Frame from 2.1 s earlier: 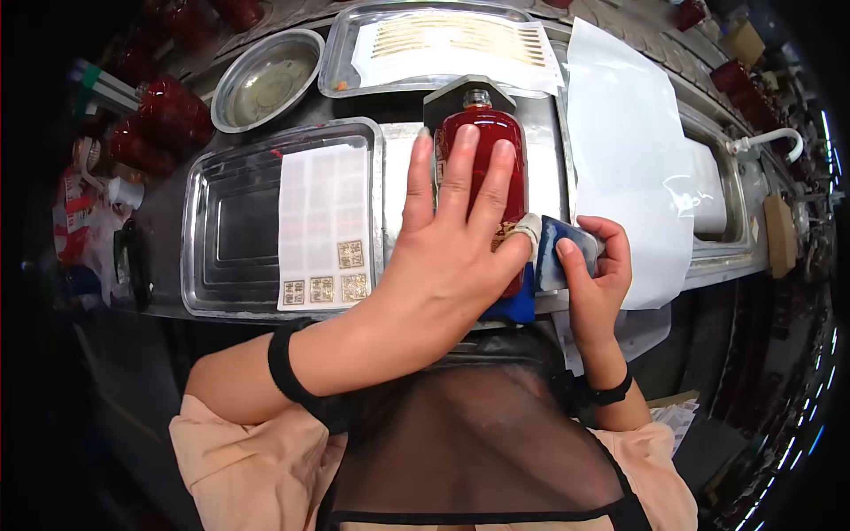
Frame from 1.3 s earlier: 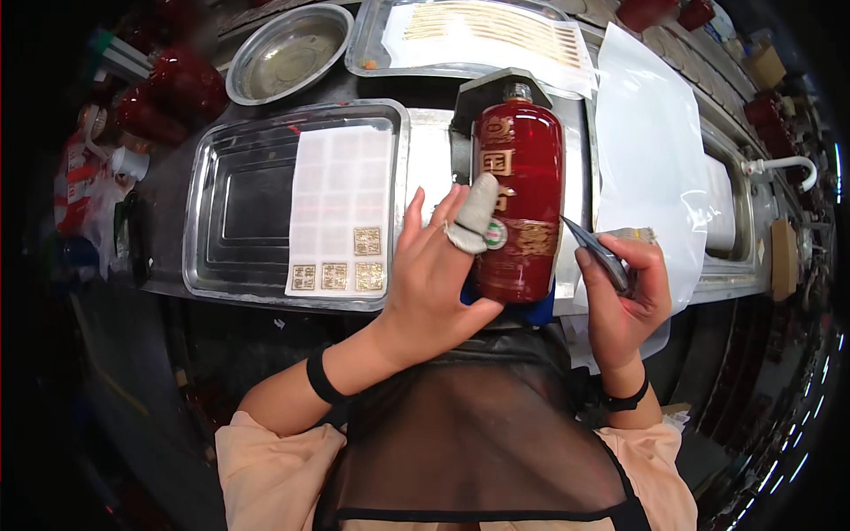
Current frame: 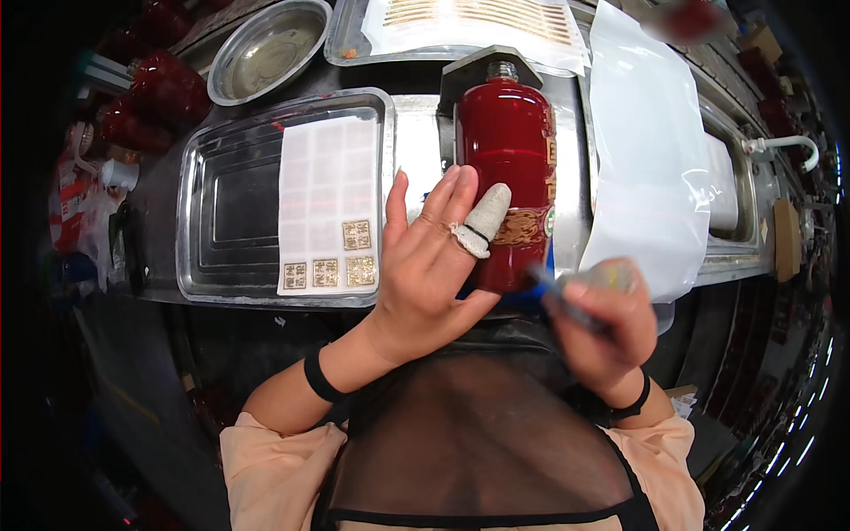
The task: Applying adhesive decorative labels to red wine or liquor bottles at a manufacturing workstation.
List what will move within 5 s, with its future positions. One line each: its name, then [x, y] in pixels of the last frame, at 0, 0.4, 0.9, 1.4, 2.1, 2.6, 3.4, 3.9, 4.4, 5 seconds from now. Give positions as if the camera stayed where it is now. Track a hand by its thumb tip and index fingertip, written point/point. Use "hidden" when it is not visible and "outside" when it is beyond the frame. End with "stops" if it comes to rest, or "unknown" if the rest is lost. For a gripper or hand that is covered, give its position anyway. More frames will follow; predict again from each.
small blue-grey squeegee: [568, 297] [565, 257] [572, 283] [570, 293] hidden hidden [634, 260] [569, 104] [571, 106] [572, 115]
left hand: [485, 279]/[497, 191] [493, 286]/[511, 196] [487, 273]/[517, 187] [474, 274]/[489, 190] [478, 275]/[507, 203] [465, 277]/[459, 203] [489, 290]/[461, 175] [386, 29]/[388, 17] [387, 13]/[381, 18] [400, 16]/[390, 17]
right hand: [555, 300]/[568, 290] [551, 263]/[568, 245] [556, 282]/[573, 263] [550, 261]/[562, 257] [529, 290]/[552, 246] [493, 300]/[484, 261] [628, 190]/[613, 191] [575, 57]/[567, 45] [576, 60]/[564, 43] [574, 70]/[561, 60]

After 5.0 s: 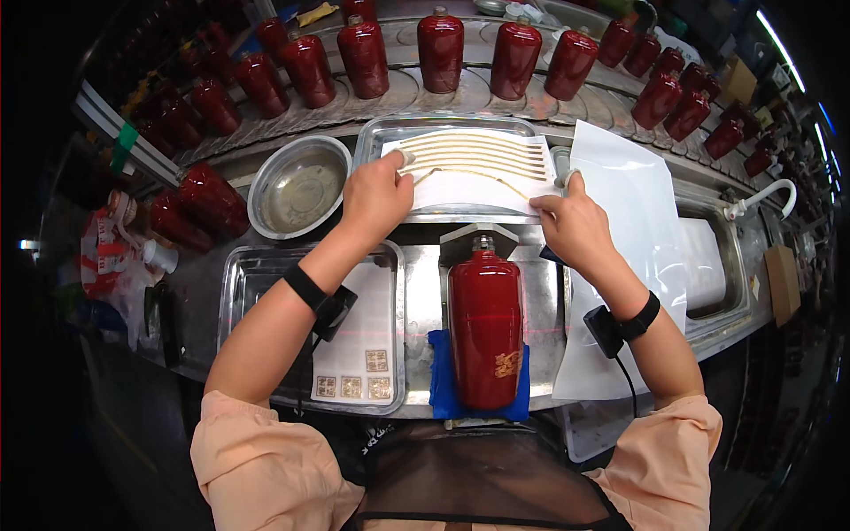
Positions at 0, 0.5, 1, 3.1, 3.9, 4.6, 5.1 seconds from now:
small blue-grey squeegee: [550, 254] [564, 268] [538, 223] [538, 426] [535, 428] stops
thin gold strip decal: [471, 171] [485, 177] [482, 165] [497, 394] stops
left hand: [409, 176]/[401, 175] [428, 160]/[434, 151] [467, 165]/[476, 160] [485, 396]/[452, 337] [489, 398]/[452, 337] [494, 406]/[454, 338] [478, 401]/[453, 341]
right hand: [551, 213]/[541, 203] [563, 217]/[557, 200] [489, 183]/[486, 182] [508, 393]/[536, 383] stops

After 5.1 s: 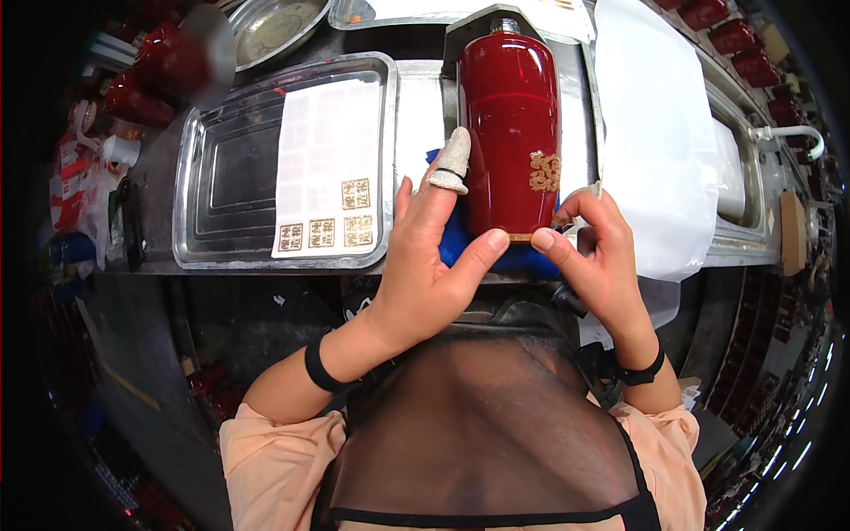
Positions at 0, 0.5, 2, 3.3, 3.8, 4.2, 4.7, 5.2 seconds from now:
small blue-grey squeegee: [568, 296] [569, 299] [609, 308] [600, 306] [603, 306] [593, 308] [600, 308] [593, 302]
thin gold strip decal: [521, 238] [523, 236] [523, 235] [523, 237] [542, 235] [529, 236] [528, 237] hidden
left hand: [499, 238]/[463, 148] [481, 291]/[492, 252] [470, 266]/[462, 197] [479, 268]/[471, 198] [493, 263]/[515, 236] [509, 237]/[525, 166] [470, 267]/[484, 230] [528, 246]/[546, 226]
right hand: [537, 236]/[571, 227] [536, 234]/[570, 228] [582, 241]/[590, 245] [573, 242]/[582, 245] [575, 236]/[583, 242] [565, 241]/[574, 245] [580, 246]/[589, 253] [567, 238]/[576, 243]

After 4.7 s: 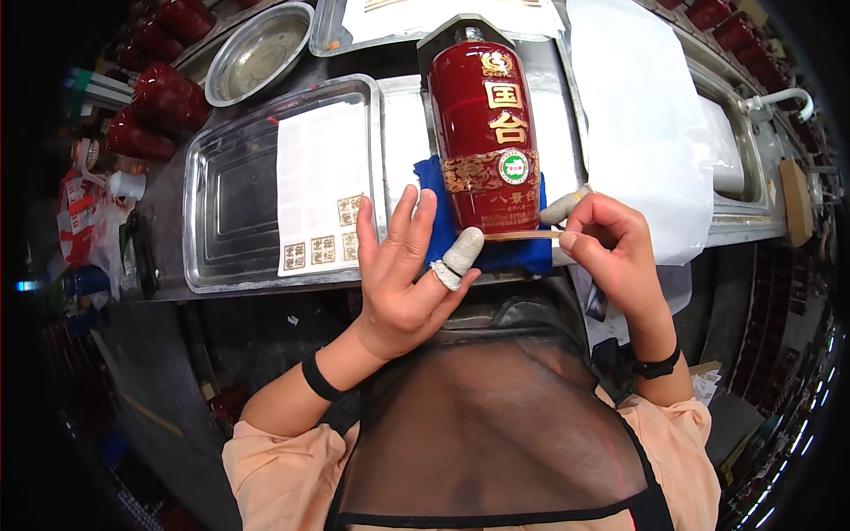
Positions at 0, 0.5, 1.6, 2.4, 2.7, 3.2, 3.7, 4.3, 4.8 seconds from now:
small blue-grey squeegee: [594, 297] [587, 292] [587, 294] [592, 295] [591, 292] [588, 300] [589, 293] [575, 298] [580, 295]
left hand: [464, 270]/[471, 232] [515, 243]/[529, 222] [517, 248]/[527, 231] [463, 269]/[470, 233] [486, 259]/[504, 233] [488, 244]/[483, 179] [471, 263]/[481, 232] [500, 238]/[500, 174] [468, 259]/[483, 231]
right hand: [567, 238]/[577, 244] [554, 232]/[564, 235] [556, 229]/[565, 234] [561, 232]/[569, 238] [558, 229]/[564, 235] [557, 237]/[563, 240] [559, 228]/[565, 234] [546, 233]/[552, 236] [551, 231]/[557, 234]

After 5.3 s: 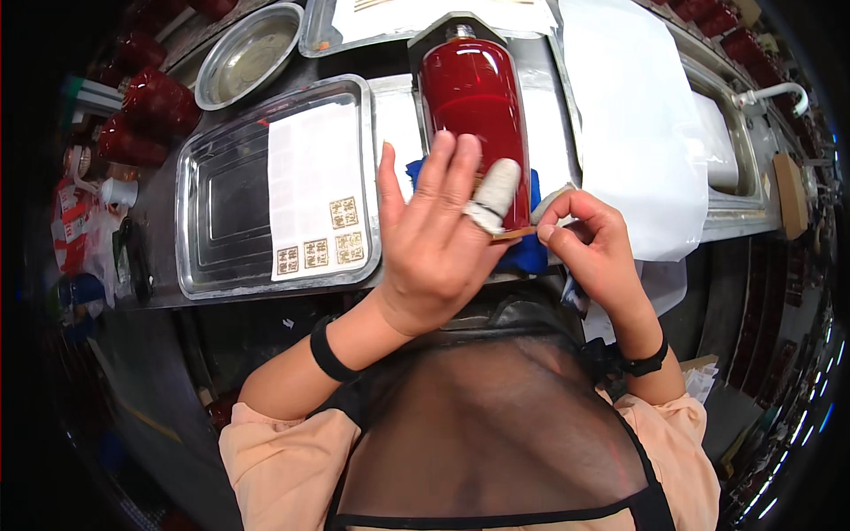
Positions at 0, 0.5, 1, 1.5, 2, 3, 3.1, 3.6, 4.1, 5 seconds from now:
small blue-grey squeegee: [574, 291] hidden hidden hidden [542, 290] [529, 293] [527, 295] [526, 294] [523, 294] hidden
thin gold strip decal: [513, 234] [494, 236] [503, 234] [513, 231] [493, 235] [499, 235] [497, 236] [501, 236] [476, 237] [520, 234]
left hand: [502, 231]/[503, 166] [462, 280]/[446, 227] [461, 281]/[457, 230] [467, 276]/[478, 234] [496, 263]/[513, 228] [454, 271]/[474, 237] [454, 271]/[475, 236] [455, 270]/[477, 237] [470, 267]/[487, 241] [507, 232]/[510, 162]
right hand: [547, 233]/[550, 233] [484, 250]/[535, 212] [488, 234]/[540, 205] [508, 231]/[542, 202] [549, 230]/[549, 206] [523, 229]/[543, 203] [522, 228]/[544, 203] [521, 227]/[544, 204] [528, 225]/[543, 206] [540, 279]/[539, 258]

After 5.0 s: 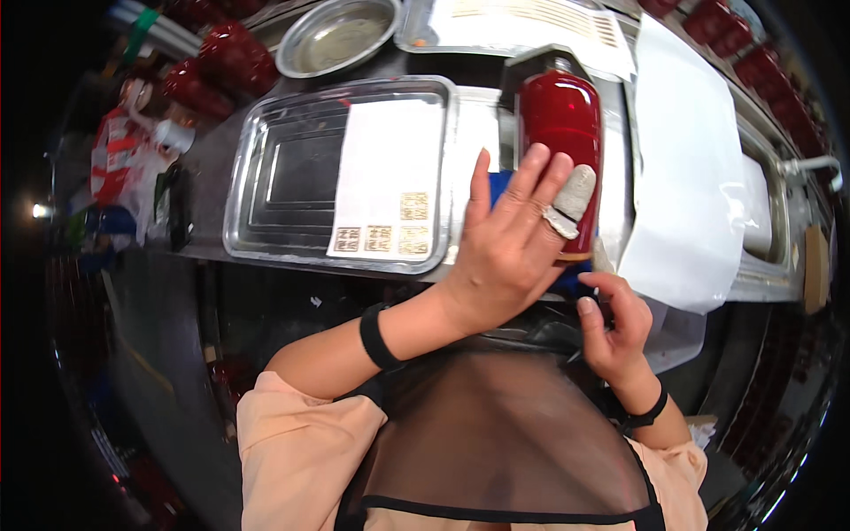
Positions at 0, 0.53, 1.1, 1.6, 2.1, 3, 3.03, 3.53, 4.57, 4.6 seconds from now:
small blue-grey squeegee: hidden hidden [634, 314] [636, 311] [626, 310] [604, 221] [603, 220] [599, 217] [613, 219] [614, 218]
thin gold strip decal: [572, 256] [570, 256] [550, 255] [550, 255] [550, 255] [548, 263] stops
square gold character decal: [414, 206] [414, 206] [388, 200] [361, 164] [397, 152] [560, 158] stops
left hand: [560, 252]/[577, 190] [523, 253]/[549, 182] [372, 192]/[332, 159] [356, 165]/[330, 149] [396, 145]/[392, 109] [550, 141]/[511, 95] [552, 142]/[512, 95] [548, 141]/[507, 98] [537, 134]/[505, 100] [537, 134]/[505, 100]
right hand: [581, 301]/[584, 281] [561, 306]/[551, 288] [610, 295]/[609, 284] [616, 287]/[616, 278] [629, 250]/[628, 241] [583, 145]/[603, 128] [582, 145]/[604, 128] [577, 143]/[604, 126] [600, 148]/[604, 120] [600, 147]/[605, 119]

